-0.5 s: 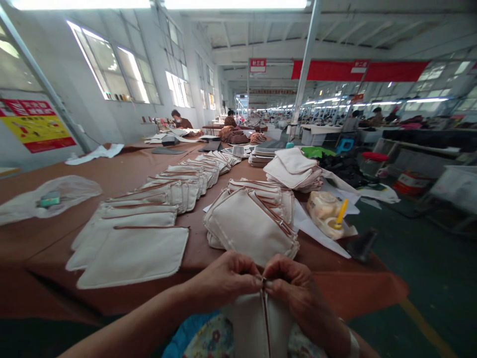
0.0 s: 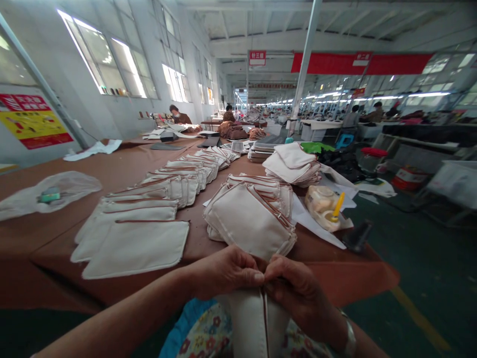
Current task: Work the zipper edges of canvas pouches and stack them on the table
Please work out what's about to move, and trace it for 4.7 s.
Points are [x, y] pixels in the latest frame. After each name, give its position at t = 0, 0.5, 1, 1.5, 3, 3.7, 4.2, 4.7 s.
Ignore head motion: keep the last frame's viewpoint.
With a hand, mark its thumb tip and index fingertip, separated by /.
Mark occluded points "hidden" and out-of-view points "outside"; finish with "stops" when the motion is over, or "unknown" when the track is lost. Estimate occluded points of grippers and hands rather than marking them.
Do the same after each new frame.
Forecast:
cream canvas pouch with brown zipper: [257, 322] [256, 325] [258, 324] [266, 312] [259, 329] [246, 276] [244, 153] [288, 155]
cream canvas pouch with brown zipper: [250, 222] [250, 222] [250, 222] [250, 222] [250, 222] [250, 222] [250, 222] [240, 224]
left hand: [271, 279]/[249, 289] [269, 296]/[256, 299] [271, 307]/[260, 284] [252, 280]/[256, 281] [267, 286]/[241, 295] [222, 254]/[223, 266] unknown
right hand: [271, 288]/[269, 293] [272, 282]/[279, 303] [271, 276]/[278, 296] [269, 274]/[263, 285] [267, 289]/[272, 299] [251, 294]/[239, 249] [259, 146]/[257, 150] [266, 226]/[266, 214]

